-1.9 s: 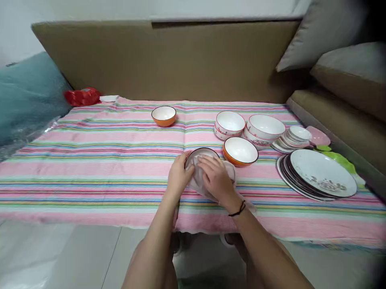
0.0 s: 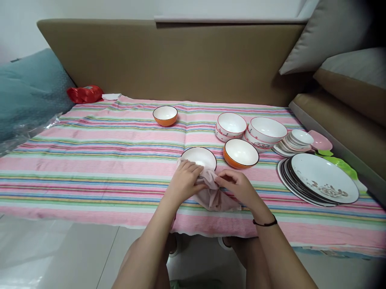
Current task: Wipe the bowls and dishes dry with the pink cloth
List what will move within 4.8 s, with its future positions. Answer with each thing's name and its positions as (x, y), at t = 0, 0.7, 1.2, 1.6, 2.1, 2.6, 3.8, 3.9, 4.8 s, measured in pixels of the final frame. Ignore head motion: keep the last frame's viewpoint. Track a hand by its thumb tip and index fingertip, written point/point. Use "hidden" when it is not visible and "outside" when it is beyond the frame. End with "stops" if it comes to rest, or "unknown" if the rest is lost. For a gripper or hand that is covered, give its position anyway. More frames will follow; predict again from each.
red bowl with white inside: (198, 161) (198, 161) (197, 162) (199, 163) (199, 163) (201, 163) (205, 166) stops
pink cloth: (212, 189) (214, 184) (207, 182) (201, 180) (199, 177) (198, 176) (205, 178) stops
left hand: (206, 185)/(205, 171) (199, 183)/(204, 170) (200, 182)/(198, 176) (193, 177)/(190, 159) (184, 165)/(179, 173) (179, 156)/(177, 159) (187, 169)/(191, 158) (188, 170)/(191, 159) (195, 159)/(194, 161)
right hand: (216, 179)/(216, 183) (226, 162)/(223, 165) (214, 169)/(206, 166) (198, 176)/(197, 181) (191, 183)/(195, 178) (192, 185)/(192, 175) (188, 188)/(190, 169) (186, 190)/(190, 170) (191, 190)/(192, 167)

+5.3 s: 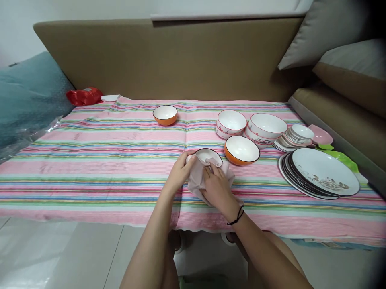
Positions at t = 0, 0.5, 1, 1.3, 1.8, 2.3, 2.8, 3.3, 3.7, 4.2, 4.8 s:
left hand: (195, 156)/(198, 155) (194, 156)/(195, 154) (200, 159)/(200, 155) (200, 158)/(199, 151) (196, 160)/(194, 151) (204, 163)/(202, 150) (202, 161)/(200, 151) (198, 158)/(199, 154) (199, 166)/(193, 165) (203, 163)/(199, 165) (192, 160)/(189, 167)
right hand: (199, 184)/(200, 168) (197, 184)/(193, 183) (196, 190)/(197, 164) (195, 184)/(193, 177) (194, 185)/(197, 174) (202, 184)/(190, 170) (208, 186)/(200, 181) (206, 189)/(202, 174) (207, 180)/(214, 184) (204, 186)/(207, 191) (204, 183)/(201, 186)

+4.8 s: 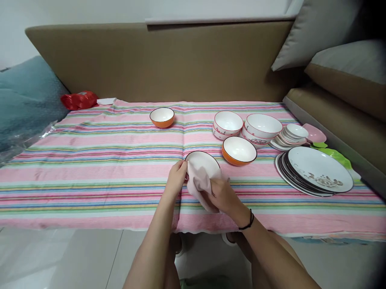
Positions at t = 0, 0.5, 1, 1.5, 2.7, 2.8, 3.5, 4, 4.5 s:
left hand: (190, 162)/(187, 170) (196, 157)/(195, 156) (195, 160)/(192, 152) (193, 158)/(194, 152) (192, 157)/(195, 154) (193, 157)/(195, 154) (194, 158)/(193, 153) (200, 161)/(198, 158) (192, 158)/(189, 156)
right hand: (203, 185)/(200, 188) (209, 186)/(205, 191) (201, 185)/(203, 181) (203, 189)/(188, 180) (198, 184)/(199, 184) (198, 184)/(193, 182) (200, 186)/(194, 186) (205, 185)/(198, 176) (206, 186)/(202, 187)

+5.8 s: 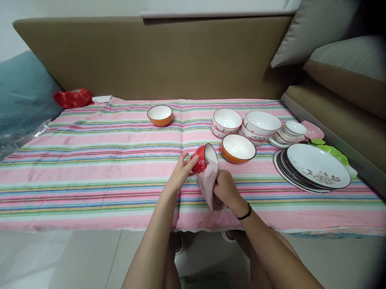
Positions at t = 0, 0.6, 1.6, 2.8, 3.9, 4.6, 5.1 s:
pink cloth: (209, 182) (206, 185) hidden (198, 186) stops
left hand: (199, 155)/(192, 153) (199, 157)/(196, 151) (193, 154)/(188, 151) (200, 156)/(191, 149) (203, 159)/(195, 151) (200, 159)/(191, 152) (205, 163)/(196, 151)

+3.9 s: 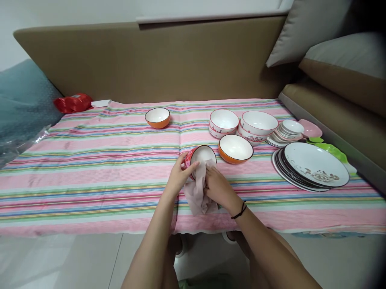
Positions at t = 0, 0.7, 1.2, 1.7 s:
right hand: (203, 185)/(194, 174) (203, 183)/(195, 175) (199, 180)/(192, 173) (180, 193)/(183, 163)

